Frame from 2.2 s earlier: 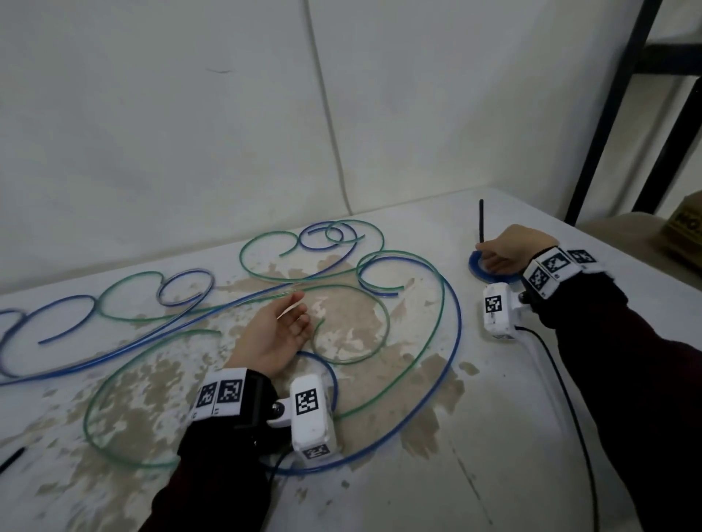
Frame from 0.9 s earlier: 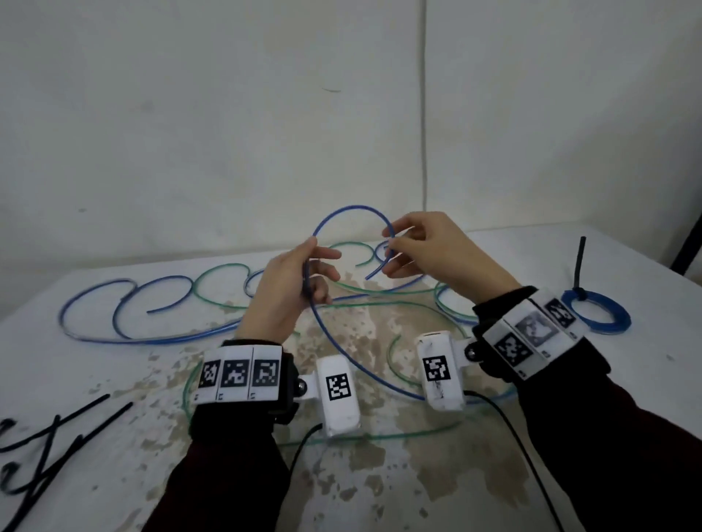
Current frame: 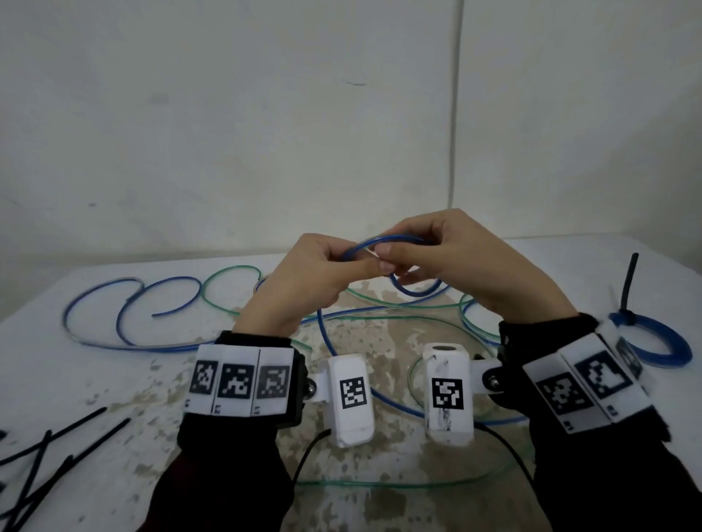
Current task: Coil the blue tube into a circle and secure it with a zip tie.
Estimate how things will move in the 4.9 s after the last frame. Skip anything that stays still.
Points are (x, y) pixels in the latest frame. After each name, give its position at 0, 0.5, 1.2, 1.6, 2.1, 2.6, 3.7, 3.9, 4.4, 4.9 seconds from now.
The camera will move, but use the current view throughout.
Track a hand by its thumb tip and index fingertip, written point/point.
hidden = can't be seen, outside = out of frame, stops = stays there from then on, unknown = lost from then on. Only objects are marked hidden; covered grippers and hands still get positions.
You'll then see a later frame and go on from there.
blue tube: (389, 269) (405, 271) (391, 260) (393, 266) (378, 276) (384, 271) (382, 243) (390, 261) (380, 264) (382, 254)
left hand: (386, 266)/(382, 274) (374, 249)/(392, 271) (374, 224)/(373, 267) (380, 231)/(375, 270) (376, 236)/(380, 267) (378, 237)/(384, 276) (363, 220)/(358, 254) (372, 216)/(360, 260) (370, 219)/(353, 261) (370, 214)/(366, 261)
right hand: (377, 249)/(371, 251) (386, 247)/(383, 252) (389, 233)/(393, 233) (397, 239)/(389, 257) (387, 238)/(375, 275) (397, 235)/(384, 268) (403, 204)/(392, 235) (401, 211)/(392, 253) (388, 211)/(388, 248) (395, 209)/(393, 239)

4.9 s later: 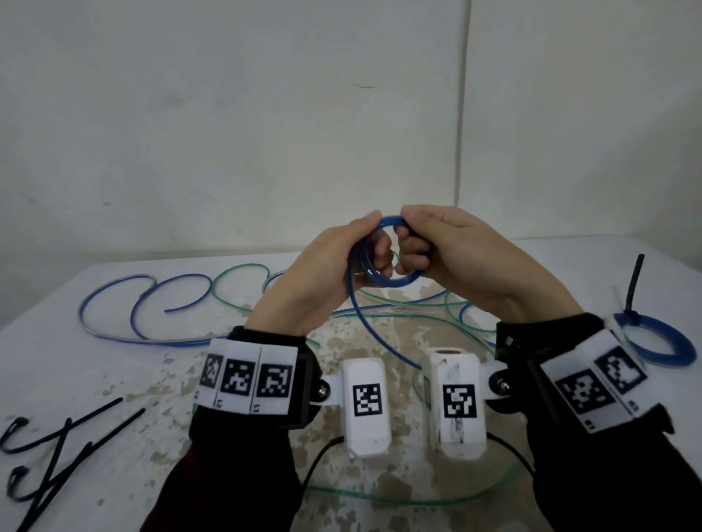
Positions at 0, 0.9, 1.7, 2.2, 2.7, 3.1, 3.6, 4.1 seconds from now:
blue tube: (389, 252) (397, 273) (396, 269) (399, 269) (397, 238) (397, 235) (392, 241) (388, 227)
left hand: (379, 213)/(375, 257) (390, 228)/(393, 261) (390, 217)/(394, 261) (383, 238)/(375, 274) (363, 194)/(376, 245) (368, 201)/(366, 245) (368, 202)/(361, 249) (364, 186)/(361, 250)
right hand: (403, 208)/(401, 236) (401, 227)/(398, 261) (400, 230)/(395, 262) (398, 224)/(392, 264) (410, 186)/(406, 219) (420, 191)/(410, 224) (407, 194)/(396, 225) (408, 182)/(391, 209)

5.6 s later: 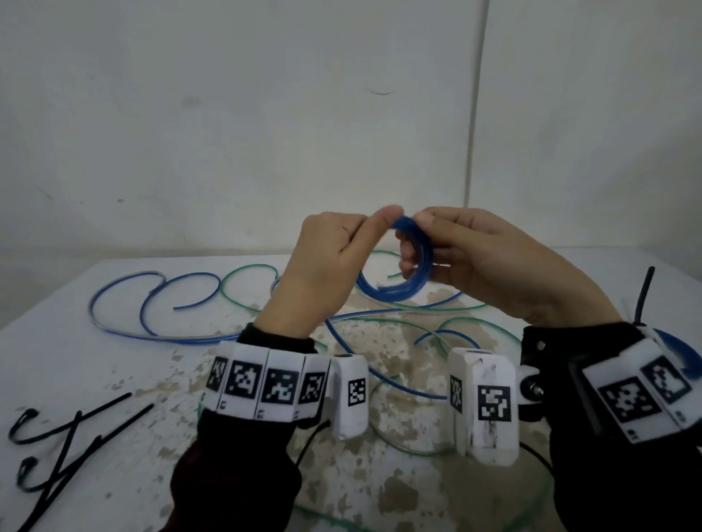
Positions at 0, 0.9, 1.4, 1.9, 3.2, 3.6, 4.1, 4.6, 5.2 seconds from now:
blue tube: (395, 260) (410, 256) (409, 238) (413, 235) (415, 254) (415, 246) (405, 248) (415, 243) (412, 232)
left hand: (393, 199)/(353, 261) (394, 216)/(389, 264) (380, 199)/(378, 248) (383, 198)/(385, 251) (400, 219)/(413, 251) (395, 224)/(401, 246) (377, 208)/(379, 250) (391, 214)/(399, 240) (406, 219)/(411, 248)
right hand: (412, 219)/(393, 242) (423, 200)/(413, 242) (430, 190)/(421, 225) (427, 186)/(418, 219) (418, 200)/(423, 240) (421, 193)/(425, 234) (420, 204)/(411, 239) (428, 195)/(423, 230) (435, 187)/(425, 222)

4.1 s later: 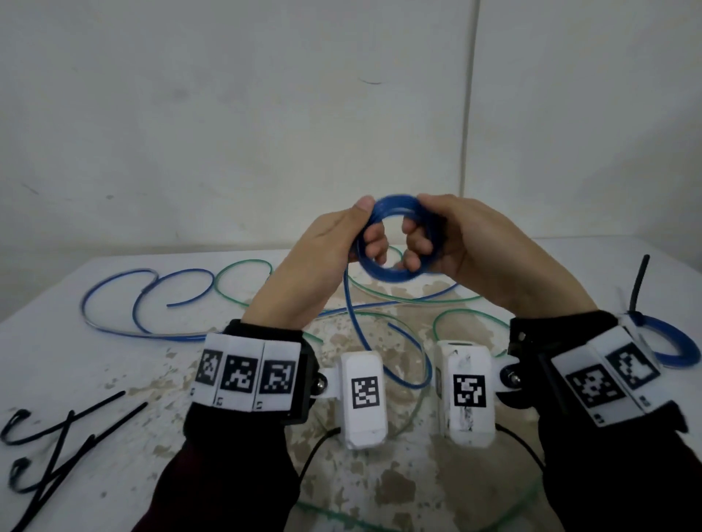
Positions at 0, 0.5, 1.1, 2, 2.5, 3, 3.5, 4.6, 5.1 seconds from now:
blue tube: (398, 239) (409, 234) (405, 223) (399, 235) (404, 233) (397, 231) (412, 240) (418, 222) (418, 248)
left hand: (369, 198)/(371, 242) (384, 205)/(392, 231) (398, 209)/(404, 239) (366, 195)/(372, 243) (375, 188)/(376, 240) (366, 183)/(376, 233) (384, 193)/(403, 247) (380, 188)/(407, 232) (396, 209)/(395, 252)
right hand: (413, 194)/(404, 230) (421, 185)/(416, 220) (428, 176)/(418, 212) (408, 193)/(408, 225) (420, 179)/(412, 218) (414, 176)/(406, 218) (423, 174)/(420, 221) (440, 161)/(427, 206) (419, 183)/(417, 231)

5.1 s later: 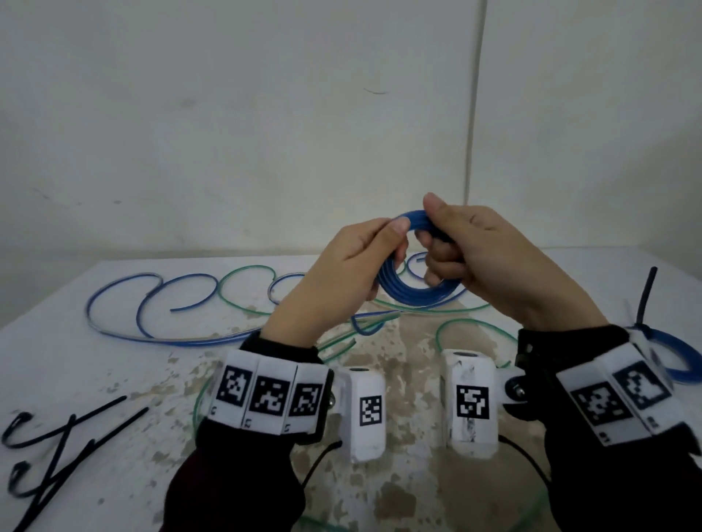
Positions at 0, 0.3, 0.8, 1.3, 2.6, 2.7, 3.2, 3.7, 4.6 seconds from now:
blue tube: (421, 259) (418, 236) (423, 231) (413, 269) (407, 263) (405, 255) (390, 277) (248, 353) (173, 401)
left hand: (399, 219)/(398, 262) (389, 199)/(392, 252) (385, 200)/(412, 248) (397, 220)/(387, 277) (388, 203)/(383, 264) (376, 194)/(390, 250) (377, 214)/(396, 276) (134, 328)/(117, 355) (57, 339)/(59, 345)
right hand: (422, 194)/(420, 242) (435, 178)/(426, 223) (445, 172)/(434, 219) (419, 201)/(417, 262) (405, 203)/(395, 223) (416, 192)/(397, 207) (390, 225)/(379, 239) (239, 286)/(212, 313) (163, 334)/(138, 359)

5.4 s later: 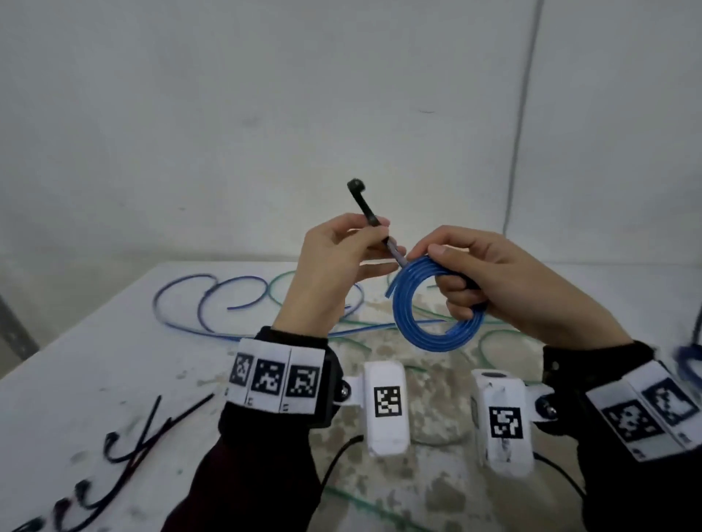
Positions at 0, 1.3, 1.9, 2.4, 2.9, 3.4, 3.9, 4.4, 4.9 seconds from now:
blue tube: (437, 304) (434, 291) (414, 295) (416, 294) (413, 289) (413, 289) (434, 316) (441, 306) (445, 312)
black zip tie: (375, 222) (403, 233) (408, 234) (422, 234) (408, 232) (407, 240) (462, 256) (455, 237) (456, 238)
left hand: (383, 231)/(389, 226) (411, 237)/(436, 244) (393, 232)/(419, 232) (411, 228)/(436, 235) (394, 225)/(420, 238) (394, 234)/(426, 237) (442, 258)/(449, 272) (429, 248)/(443, 258) (437, 252)/(448, 265)
right hand: (429, 246)/(408, 266) (438, 250)/(430, 244) (425, 239)/(434, 279) (432, 237)/(442, 280) (429, 236)/(417, 247) (429, 248)/(421, 237) (465, 223)/(461, 233) (448, 236)/(455, 245) (449, 227)/(453, 235)

